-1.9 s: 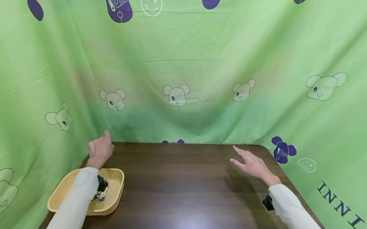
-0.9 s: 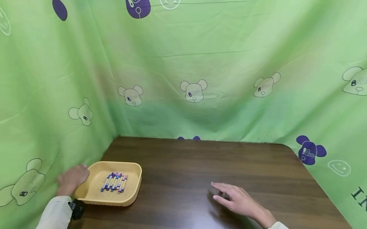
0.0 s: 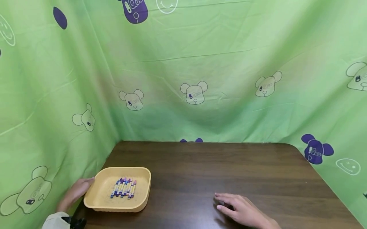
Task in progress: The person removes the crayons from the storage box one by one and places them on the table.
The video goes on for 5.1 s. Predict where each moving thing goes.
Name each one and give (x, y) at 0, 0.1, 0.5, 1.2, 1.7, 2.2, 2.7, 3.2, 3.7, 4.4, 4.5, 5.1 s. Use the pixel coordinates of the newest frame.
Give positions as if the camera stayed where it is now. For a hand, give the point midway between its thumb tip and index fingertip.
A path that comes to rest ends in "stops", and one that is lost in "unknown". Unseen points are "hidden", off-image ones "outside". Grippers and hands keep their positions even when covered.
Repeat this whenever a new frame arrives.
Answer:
yellow plastic storage box: (119, 189) (122, 189) (138, 190) (166, 191) (175, 189) (180, 188) (188, 187) (193, 186) stops
pink crayon: (133, 189) (137, 190) (152, 190) (177, 190) (185, 189) (191, 187) (198, 187) (203, 187) stops
white crayon: (131, 190) (134, 190) (149, 191) (174, 191) (182, 190) (188, 189) (195, 189) (200, 189) stops
left hand: (105, 178) (108, 180) (123, 182) (149, 184) (158, 183) (164, 182) (171, 180) (176, 179) stops
right hand: (225, 202) (225, 202) (224, 204) (226, 206) (230, 202) (236, 196) (237, 195) (241, 179) (223, 168) (213, 179) (212, 181) (212, 184)

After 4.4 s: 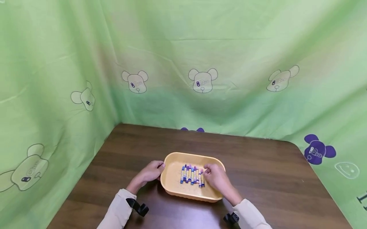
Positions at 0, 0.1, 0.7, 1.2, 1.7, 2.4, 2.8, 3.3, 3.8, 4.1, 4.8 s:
pink crayon: (203, 178) (203, 178) (203, 179) hidden hidden (202, 174) (206, 173) (217, 172) (234, 173) (242, 175) (263, 181)
right hand: (214, 172) (213, 173) (213, 176) (212, 179) (213, 177) (214, 176) (213, 170) (225, 168) (242, 169) (251, 172) (272, 179)

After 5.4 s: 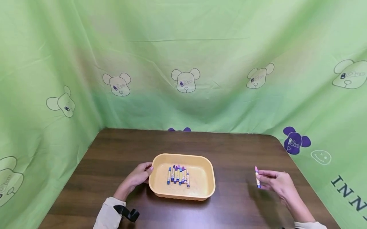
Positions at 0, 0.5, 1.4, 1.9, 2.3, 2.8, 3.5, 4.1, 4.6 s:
pink crayon: (257, 177) (258, 183) (252, 191) stops
right hand: (264, 176) (266, 181) (260, 188) (259, 190) (259, 191) (263, 191) (252, 177) (235, 168) (221, 166)

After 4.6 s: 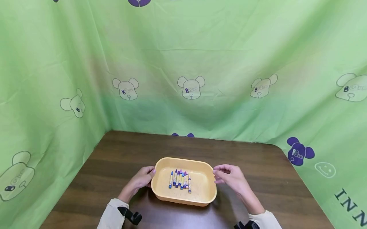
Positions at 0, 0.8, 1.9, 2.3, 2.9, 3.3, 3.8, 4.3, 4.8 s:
right hand: (224, 171) (206, 171) (200, 180) (199, 182) (200, 182) (200, 182) (199, 183) (200, 182) (201, 178)

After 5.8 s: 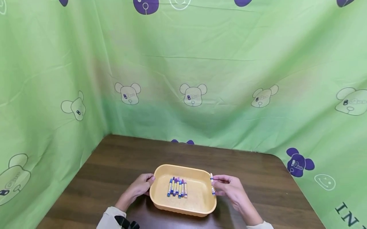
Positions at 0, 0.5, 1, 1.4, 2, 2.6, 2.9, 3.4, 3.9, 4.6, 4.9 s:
white crayon: (213, 184) (222, 187) (231, 190) (237, 192) (245, 195) (252, 198) (256, 201) (257, 206) (257, 208) (254, 210) (254, 212)
right hand: (221, 180) (231, 183) (239, 186) (245, 188) (252, 193) (260, 198) (264, 200) (264, 206) (265, 210) stops

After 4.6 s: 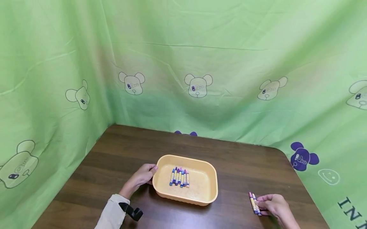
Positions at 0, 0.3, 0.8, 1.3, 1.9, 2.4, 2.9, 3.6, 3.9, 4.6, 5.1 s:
right hand: (265, 203) (267, 202) (267, 193) (256, 187) (245, 180) (239, 177) (231, 173) (220, 170) (216, 169) (208, 171) (201, 174)

